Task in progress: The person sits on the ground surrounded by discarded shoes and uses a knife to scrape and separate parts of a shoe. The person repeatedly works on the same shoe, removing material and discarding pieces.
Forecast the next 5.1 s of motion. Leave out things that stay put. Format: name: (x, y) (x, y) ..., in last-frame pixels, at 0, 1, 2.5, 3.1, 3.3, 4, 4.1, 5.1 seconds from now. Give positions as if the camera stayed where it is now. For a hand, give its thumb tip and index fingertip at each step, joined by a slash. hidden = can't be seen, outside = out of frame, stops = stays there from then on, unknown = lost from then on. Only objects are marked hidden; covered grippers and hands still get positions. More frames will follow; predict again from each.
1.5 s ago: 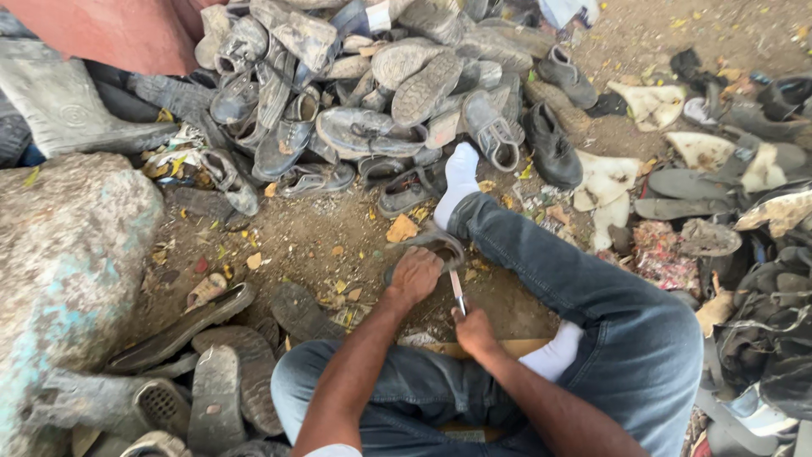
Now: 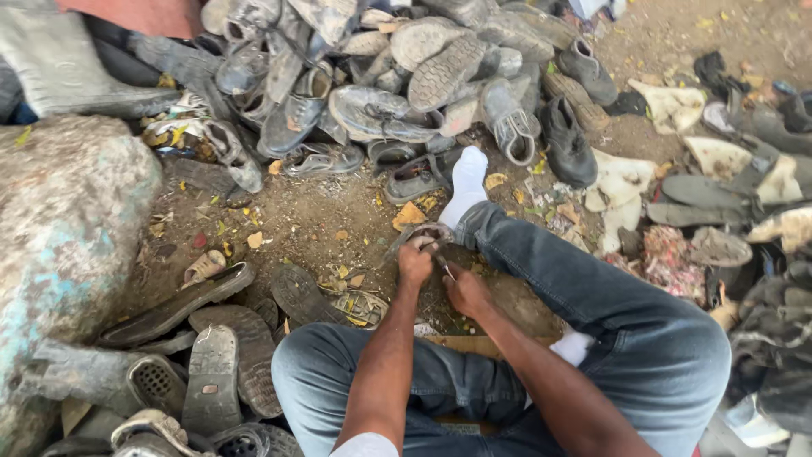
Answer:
knife: (447, 269) (440, 291) (450, 281) (457, 296) (453, 303) (440, 259) (435, 254) (476, 338)
worn grey-brown shoe: (425, 241) (418, 238) (421, 232) (437, 241) (437, 240) (401, 256) (400, 255) (379, 287)
left hand: (441, 236)/(439, 231) (438, 228)/(435, 221) (449, 241)/(438, 239) (457, 244)/(457, 237) (454, 242)/(455, 241) (427, 256)/(423, 262) (428, 257)/(422, 263) (420, 295)/(415, 308)
right hand: (447, 280)/(446, 267) (439, 299)/(442, 299) (447, 285)/(449, 284) (455, 312)/(457, 311) (450, 314)/(455, 314) (438, 264)/(436, 248) (435, 260)/(431, 244) (485, 346)/(488, 342)

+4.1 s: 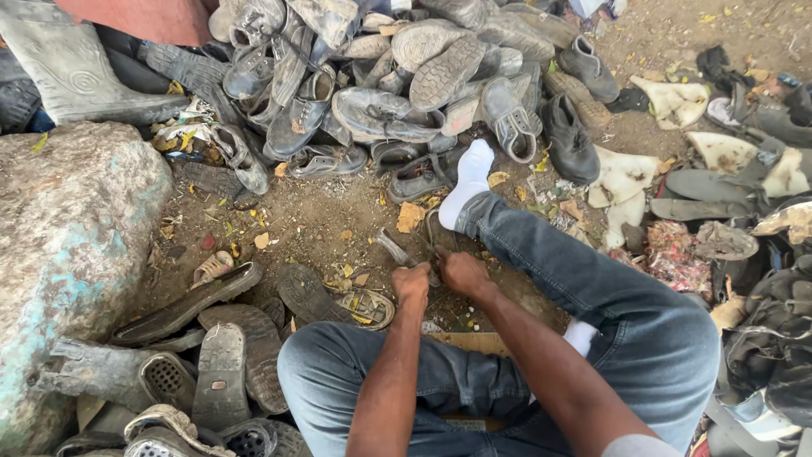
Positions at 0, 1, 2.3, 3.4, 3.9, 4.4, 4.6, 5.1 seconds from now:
knife: (438, 253) (482, 335) (467, 276) (454, 288) (470, 259) (457, 267) (464, 264) (467, 256)
worn grey-brown shoe: (403, 255) (383, 288) (433, 223) hidden hidden hidden hidden hidden
thin brown shoe sole: (435, 237) (435, 237) (435, 237) (435, 237) (419, 249) hidden hidden hidden
dusty black low shoe: (422, 176) (422, 176) (422, 176) (422, 176) (422, 176) (422, 176) (413, 183) (412, 238)
left hand: (431, 256)/(425, 263) (425, 294)/(420, 306) (442, 249)/(437, 236) (671, 296)/(669, 274) (415, 258)/(418, 257) (395, 227)/(392, 211) (428, 191)/(422, 165) (403, 265)/(400, 256)
right hand: (438, 259)/(434, 243) (491, 342)/(493, 338) (472, 293)/(470, 276) (459, 300)/(461, 284) (471, 281)/(476, 263) (458, 280)/(460, 262) (467, 283)/(471, 265) (466, 272)/(470, 252)

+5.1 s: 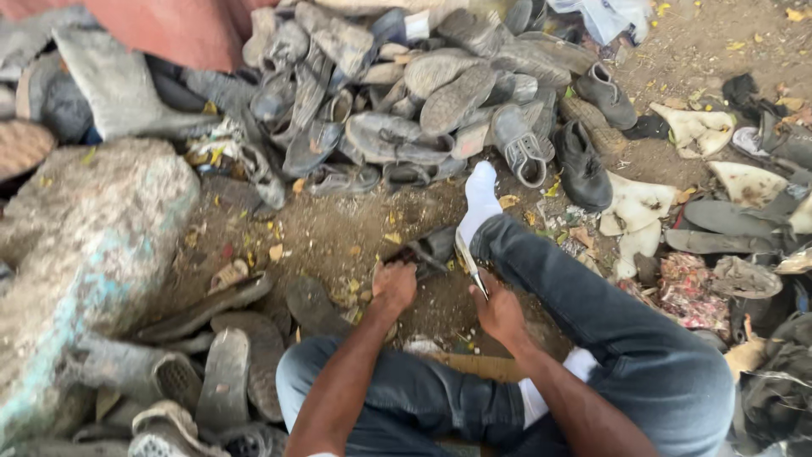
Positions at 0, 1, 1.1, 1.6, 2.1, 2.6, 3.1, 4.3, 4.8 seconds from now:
knife: (475, 273) (465, 278) (460, 274) (462, 285) (455, 282) (447, 291) (434, 297) (454, 331) (448, 331)
dusty black low shoe: (421, 253) (433, 252) (433, 253) (434, 252) (432, 259) (429, 258) (430, 258) (452, 273) (455, 270)
left hand: (412, 279)/(410, 269) (436, 283)/(437, 277) (438, 283)/(439, 276) (442, 284)/(439, 279) (440, 274)/(436, 265) (439, 273)/(438, 263) (442, 269)/(437, 260) (470, 256)/(470, 249) (470, 240)/(474, 235)
right hand: (473, 288)/(478, 269) (474, 292)/(473, 278) (467, 287)/(465, 273) (474, 302)/(477, 289) (466, 295)/(462, 288) (454, 300)/(451, 303) (430, 308)/(435, 313) (446, 348)/(441, 356) (442, 334)/(436, 340)

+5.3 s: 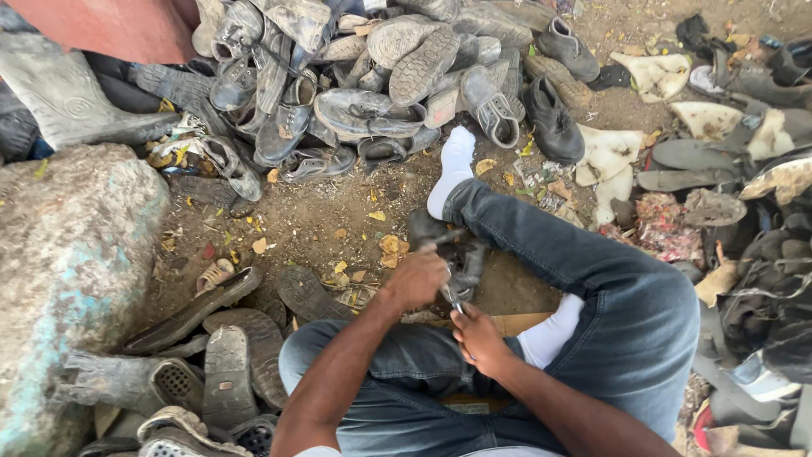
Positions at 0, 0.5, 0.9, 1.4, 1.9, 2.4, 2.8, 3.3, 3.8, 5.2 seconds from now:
knife: (453, 300) (449, 247) (451, 266) (434, 273) (421, 269) (441, 291) (468, 260) (445, 263) (436, 269) (440, 315)
dusty black low shoe: (448, 254) (404, 259) (401, 261) (405, 246) (402, 249) (406, 244) (422, 232) (418, 239) (411, 236) (438, 242)
left hand: (442, 284)/(442, 284) (442, 238)/(440, 231) (436, 232)/(434, 228) (412, 220)/(408, 217) (384, 217)/(385, 213) (422, 260)/(403, 252) (442, 240)/(427, 233) (432, 235)/(431, 235) (414, 226)/(413, 227) (449, 263)/(447, 260)
right hand: (454, 313)/(451, 314) (448, 255)/(448, 247) (451, 271)/(451, 268) (436, 290)/(438, 288) (430, 303)/(432, 284) (450, 309)/(447, 297) (470, 279)/(475, 269) (443, 273)/(444, 256) (436, 293)/(439, 286) (435, 333)/(435, 335)

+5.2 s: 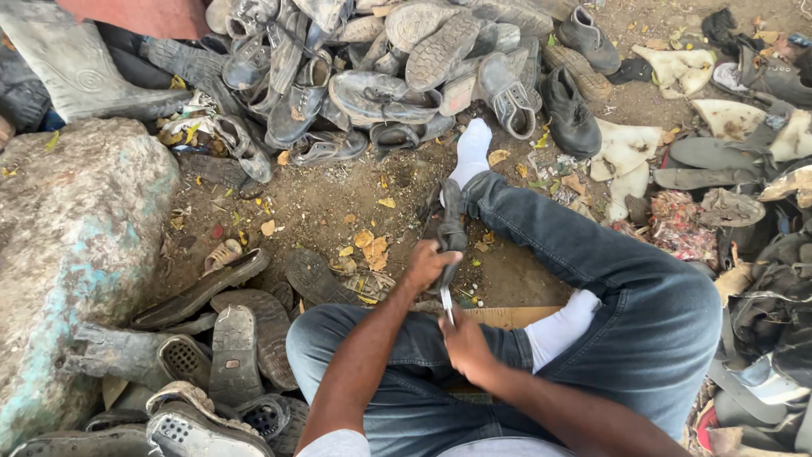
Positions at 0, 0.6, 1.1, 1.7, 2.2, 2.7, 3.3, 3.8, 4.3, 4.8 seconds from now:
knife: (448, 305) (423, 347) (464, 262) (422, 241) (421, 261) (417, 267) (431, 267) (452, 286) (483, 264) (470, 293)
dusty black low shoe: (448, 232) (443, 233) (400, 233) (406, 230) (400, 239) (402, 257) (418, 275) (432, 280) (404, 253) (417, 221)
left hand: (458, 253)/(456, 250) (443, 228)/(446, 234) (423, 252)/(400, 257) (424, 257)/(401, 259) (411, 260)/(393, 269) (406, 283)/(398, 291) (424, 302)/(418, 311) (436, 312)/(427, 318) (423, 254)/(405, 252) (419, 247)/(407, 236)
right hand: (441, 323)/(442, 325) (422, 349)/(418, 340) (479, 291)/(476, 277) (425, 256)/(423, 233) (429, 276)/(425, 256) (429, 296)/(422, 265) (448, 284)/(435, 263) (474, 301)/(451, 275) (501, 286)/(499, 268) (484, 311)/(475, 281)

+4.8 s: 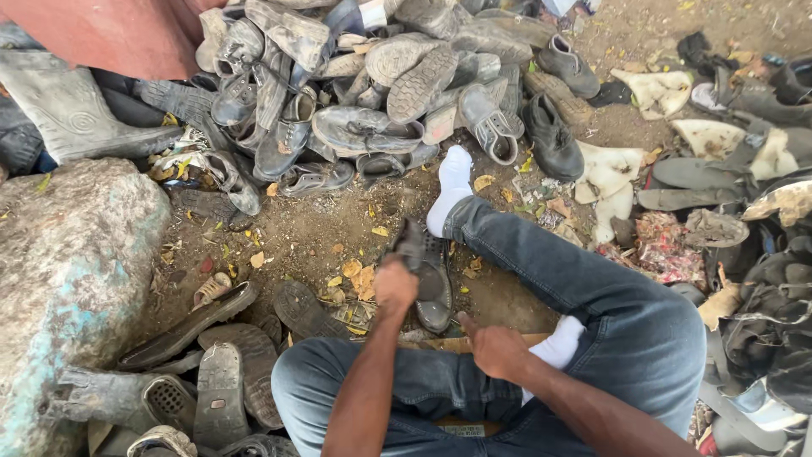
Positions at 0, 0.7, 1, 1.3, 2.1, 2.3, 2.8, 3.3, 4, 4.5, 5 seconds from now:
knife: (462, 319) (464, 306) (464, 301) (493, 263) (448, 285) (453, 278) (458, 271) (463, 272) (429, 261) (435, 279) (434, 286)
dark rubber sole with grid heel: (433, 284) (433, 284) (436, 276) (387, 294) hidden hidden hidden hidden hidden hidden hidden
dusty grey lace-up shoe: (367, 129) (367, 129) (367, 129) (367, 129) (367, 132) (376, 163) (380, 228) (424, 250) stops
left hand: (409, 274)/(397, 262) (500, 241)/(486, 228) (423, 266)/(414, 274) (378, 311)/(375, 295) (419, 151)/(411, 139) (428, 211)/(404, 200) (392, 254)/(389, 260) (413, 263)/(415, 271) (420, 277)/(423, 274) (419, 272)/(417, 269) (420, 268)/(417, 266)
right hand: (475, 337)/(466, 306) (472, 334)/(458, 303) (476, 320)/(479, 312) (503, 290)/(505, 258) (467, 311)/(465, 281) (467, 301)/(465, 273) (470, 293)/(469, 263) (477, 297)/(475, 270) (455, 304)/(447, 269) (453, 318)/(449, 282) (438, 299)/(433, 284)

